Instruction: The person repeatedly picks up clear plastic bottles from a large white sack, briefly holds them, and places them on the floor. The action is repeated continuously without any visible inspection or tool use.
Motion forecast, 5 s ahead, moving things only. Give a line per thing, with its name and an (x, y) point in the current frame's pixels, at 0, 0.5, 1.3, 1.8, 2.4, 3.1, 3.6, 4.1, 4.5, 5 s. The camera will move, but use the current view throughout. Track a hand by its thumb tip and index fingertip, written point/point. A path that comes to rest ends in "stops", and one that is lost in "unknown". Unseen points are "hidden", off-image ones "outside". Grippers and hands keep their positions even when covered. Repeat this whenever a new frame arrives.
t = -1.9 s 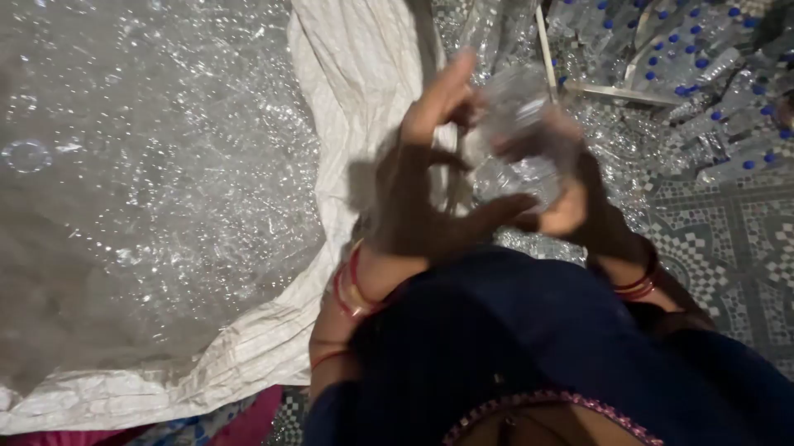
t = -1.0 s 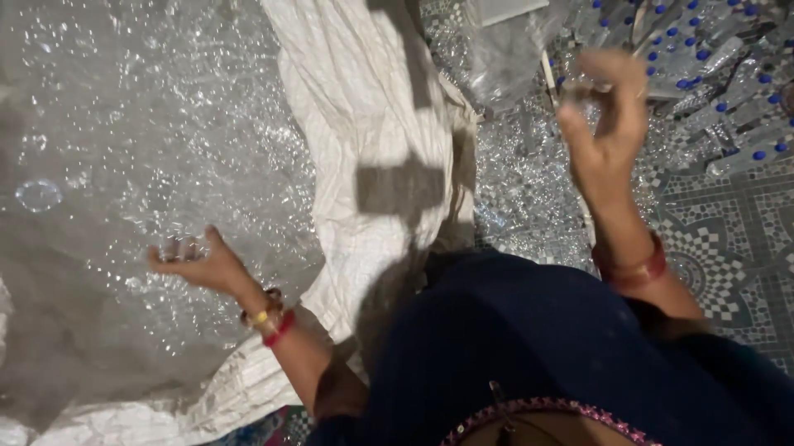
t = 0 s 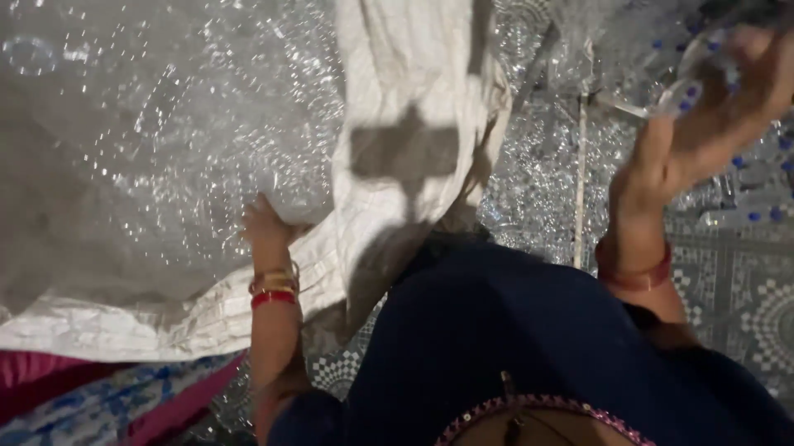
clear plastic bottle: hidden hidden outside (630, 89) (732, 127) hidden hidden hidden hidden hidden
clear plastic bottle: hidden (239, 165) (246, 155) (596, 222) (528, 217) (635, 68) hidden hidden hidden hidden
clear plastic bottle: hidden hidden hidden hidden hidden hidden hidden hidden (312, 41) (634, 95)
clear plastic bottle: hidden hidden hidden hidden hidden hidden hidden hidden (240, 62) (486, 119)
left hand: (313, 226)/(257, 192) (256, 149)/(238, 139) (283, 171)/(252, 121) (590, 263)/(626, 192) (541, 253)/(557, 205) (642, 113)/(619, 14) (326, 196)/(274, 166) (295, 92)/(249, 75) (264, 51)/(185, 66) (449, 211)/(474, 132)
right hand: (657, 110)/(781, 53) outside (322, 44)/outside (662, 68)/(708, 34) (707, 214)/(776, 63) (604, 127)/(673, 33) (511, 164)/(531, 130) (341, 46)/(350, 28) (316, 85)/(336, 16) (616, 110)/(680, 23)

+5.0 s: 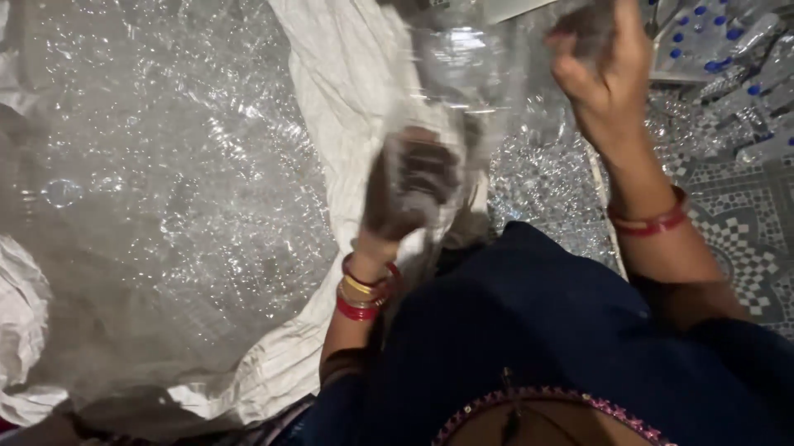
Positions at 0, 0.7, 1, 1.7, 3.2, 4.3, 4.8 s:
clear plastic bottle: (437, 124) (539, 97) (541, 72) hidden hidden hidden hidden
clear plastic bottle: hidden hidden hidden (273, 290) (496, 56) hidden hidden
left hand: (431, 221)/(434, 140) (316, 190)/(279, 157) (350, 291)/(310, 266) (301, 294)/(264, 285) (528, 104)/(503, 37) (281, 234)/(242, 231) (239, 177)/(198, 216)
right hand: (558, 70)/outside (520, 134)/(564, 43) (531, 95)/(603, 27) unknown

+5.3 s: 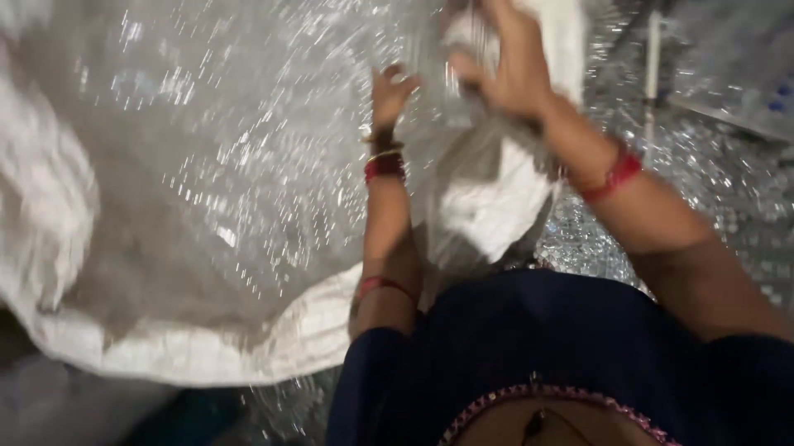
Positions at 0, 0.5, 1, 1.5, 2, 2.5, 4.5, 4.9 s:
ribbed clear plastic bottle: hidden (386, 129) (614, 314) (638, 316) (614, 320) (721, 224) hidden hidden
large clear plastic bottle: hidden hidden (785, 414) outside hidden hidden hidden hidden
clear plastic bottle: hidden hidden (629, 230) (660, 229) (631, 173) outside hidden hidden
left hand: (416, 75)/(402, 65) (396, 126)/(380, 85) (586, 345)/(596, 236) (611, 358)/(643, 273) (580, 337)/(613, 263) (694, 265)/(730, 204) (357, 287)/(326, 277) (362, 268)/(321, 271)

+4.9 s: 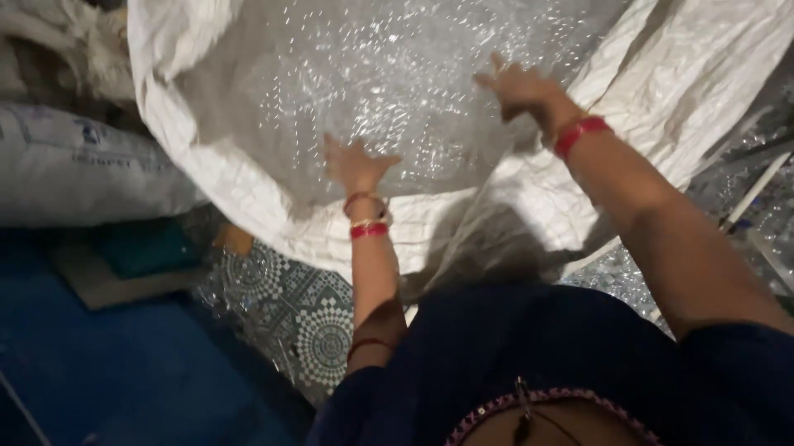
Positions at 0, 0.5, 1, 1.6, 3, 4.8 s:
clear plastic bottle: hidden (629, 84) outside outside hidden hidden
wide-mouth clear plastic bottle: hidden (352, 126) (744, 230) (786, 142) outside hidden
clear plastic bottle: hidden hidden (722, 290) (778, 222) hidden hidden
left hand: (398, 159)/(357, 139) (380, 140)/(362, 125) (671, 291)/(705, 241) (732, 282)/(783, 143) outside (405, 98)/(358, 67)
right hand: (508, 103)/(476, 74) (596, 116)/(649, 35) outside outside outside (570, 49)/(610, 16)

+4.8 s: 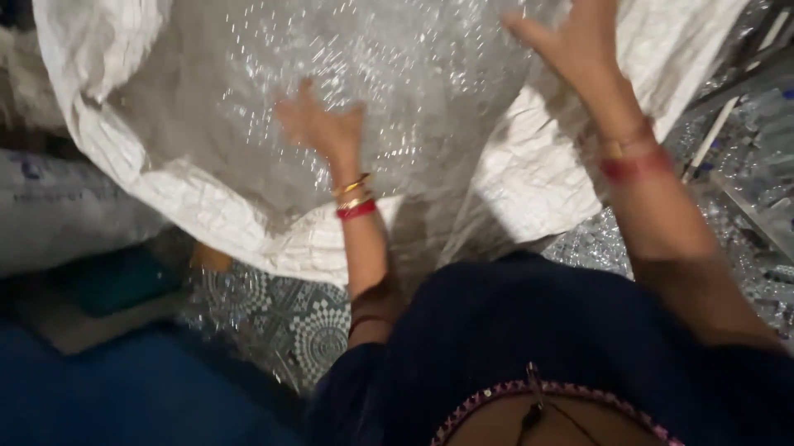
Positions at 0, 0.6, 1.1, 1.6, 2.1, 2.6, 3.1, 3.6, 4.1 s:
wide-mouth clear plastic bottle: hidden hidden (721, 118) outside outside outside hidden hidden hidden
clear plastic bottle: hidden hidden (704, 177) outside hidden hidden hidden hidden hidden
left hand: (365, 108)/(309, 83) (290, 134)/(277, 135) (653, 214)/(734, 80) outside outside (590, 73)/(592, 35) (438, 182)/(429, 151) (398, 175)/(363, 153) (471, 175)/(469, 118)
right hand: (524, 37)/outside outside outside outside outside outside (648, 77)/(647, 70) (480, 119)/(507, 93) (554, 58)/(540, 23)

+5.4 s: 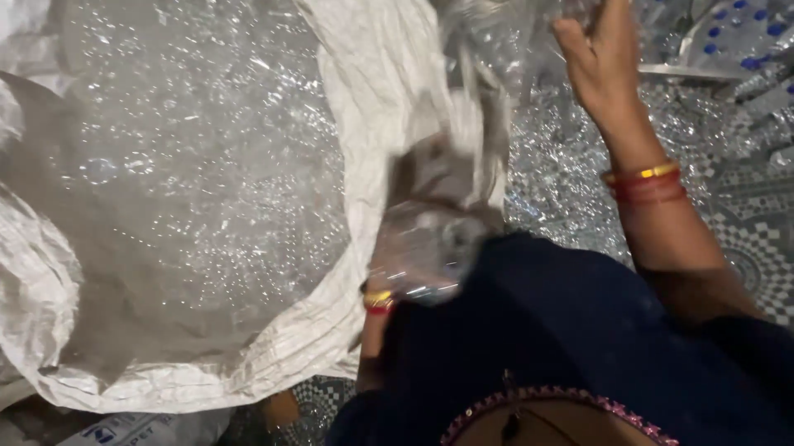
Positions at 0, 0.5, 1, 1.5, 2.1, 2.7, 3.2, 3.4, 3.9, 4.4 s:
clear plastic bottle: (428, 248) (528, 171) (551, 145) (558, 71) (588, 57) (605, 77) hidden hidden hidden hidden
clear plastic bottle: (447, 155) (559, 61) hidden hidden hidden hidden hidden hidden hidden hidden
clear plastic bottle: hidden hidden hidden hidden hidden (325, 223) (506, 58) (489, 61) (622, 142) (590, 46)
left hand: (440, 246)/(400, 164) (553, 226)/(509, 117) (542, 148)/(589, 154) (373, 165)/(341, 138) (318, 250)/(265, 257) (331, 217)/(306, 193) (493, 58)/(504, 15) (522, 112)/(498, 65) (499, 143)/(462, 109) (342, 288)/(303, 264)
right hand: (558, 30)/outside (570, 91)/(597, 10) (558, 214)/(595, 72) (511, 120)/(609, 35) (538, 90)/(644, 9) (583, 110)/(659, 16) (567, 48)/outside (549, 45)/outside (587, 207)/(671, 67) (554, 74)/outside

